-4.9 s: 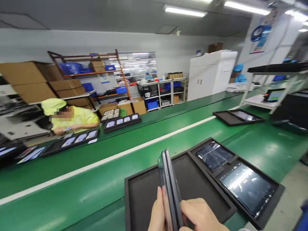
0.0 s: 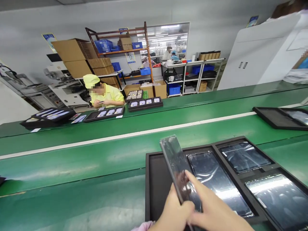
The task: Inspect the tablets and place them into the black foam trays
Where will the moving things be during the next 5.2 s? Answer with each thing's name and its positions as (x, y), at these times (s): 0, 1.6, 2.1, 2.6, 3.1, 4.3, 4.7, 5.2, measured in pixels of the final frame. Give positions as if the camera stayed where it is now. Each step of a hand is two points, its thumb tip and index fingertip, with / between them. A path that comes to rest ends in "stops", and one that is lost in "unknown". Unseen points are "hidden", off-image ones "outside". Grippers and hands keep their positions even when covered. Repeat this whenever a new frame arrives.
black foam tray: (200, 189) (232, 163) (254, 153) (263, 177) (263, 170) stops
gray tablet: (218, 184) (230, 161) (292, 180) (285, 197) (288, 195) stops
gray tablet: (179, 176) hidden (233, 122) (239, 150) (243, 149) stops
clear plastic film: hidden hidden hidden (171, 182) (171, 182) (166, 177) (152, 190) (165, 173)
right hand: (196, 215)/(188, 178) (256, 197)/(249, 190) outside/(299, 205) (303, 220)/(305, 221) (211, 175)/(210, 169) (188, 176)/(185, 180) (168, 216)/(170, 220) (182, 181)/(182, 180)

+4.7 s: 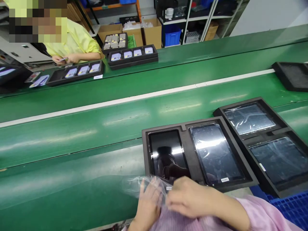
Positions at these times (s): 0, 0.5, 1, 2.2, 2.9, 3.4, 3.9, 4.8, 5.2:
clear plastic film: (149, 189) (170, 166) (169, 160) (164, 160) stops
clear plastic film: (216, 155) (216, 155) (216, 155) (216, 155) (216, 155) (217, 136) (209, 138) (219, 149) (226, 157)
left hand: (158, 194)/(163, 191) (152, 168)/(154, 168) (151, 156)/(154, 149) (184, 178)/(189, 172) unknown
right hand: (169, 197)/(171, 200) (183, 156)/(181, 153) (179, 148)/(175, 141) (206, 172)/(200, 163) (232, 155)/(226, 149) (239, 155)/(229, 149) (224, 141)/(217, 136) (234, 148)/(228, 140) (235, 154)/(232, 144)

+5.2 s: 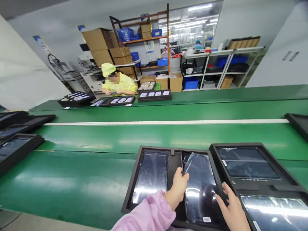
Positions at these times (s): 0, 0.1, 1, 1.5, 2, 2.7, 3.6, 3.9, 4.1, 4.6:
gray tablet: (151, 176) (151, 176) (149, 183) (156, 180) (151, 188) (158, 184) (151, 182) (152, 184) (152, 184) (153, 174)
gray tablet: (200, 187) (196, 189) (143, 182) (142, 185) (136, 182) (147, 180) (141, 176) (142, 178) (143, 178) (140, 169)
clear plastic film: (200, 187) (196, 189) (147, 180) hidden hidden hidden hidden hidden hidden hidden
left hand: (188, 176)/(185, 174) (182, 177)/(181, 174) (141, 175)/(137, 163) (133, 194)/(139, 182) (130, 203)/(141, 183) (153, 152)/(154, 145) (149, 152)/(150, 145) (150, 156)/(151, 144) (150, 156)/(152, 143) (144, 187)/(145, 169)
right hand: (217, 193)/(221, 185) (210, 189)/(216, 182) (154, 172)/(156, 174) (162, 189)/(168, 179) (163, 197)/(167, 183) (153, 174)/(155, 170) (150, 152)/(151, 145) (150, 156)/(153, 145) (150, 157)/(154, 143) (155, 184)/(156, 166)

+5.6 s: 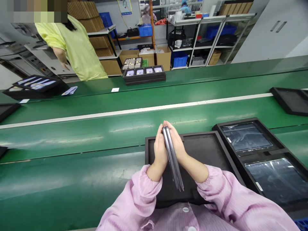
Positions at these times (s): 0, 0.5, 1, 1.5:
gray tablet: (175, 158) (189, 155) (181, 139) (182, 137)
gray tablet: (171, 159) (184, 160) (177, 147) (178, 145)
left hand: (162, 134)/(163, 126) (177, 146)/(170, 135) (168, 132)/(161, 130) (172, 131)/(163, 129)
right hand: (170, 132)/(164, 123) (178, 142)/(174, 144) (189, 142)/(182, 143) (187, 140)/(185, 144)

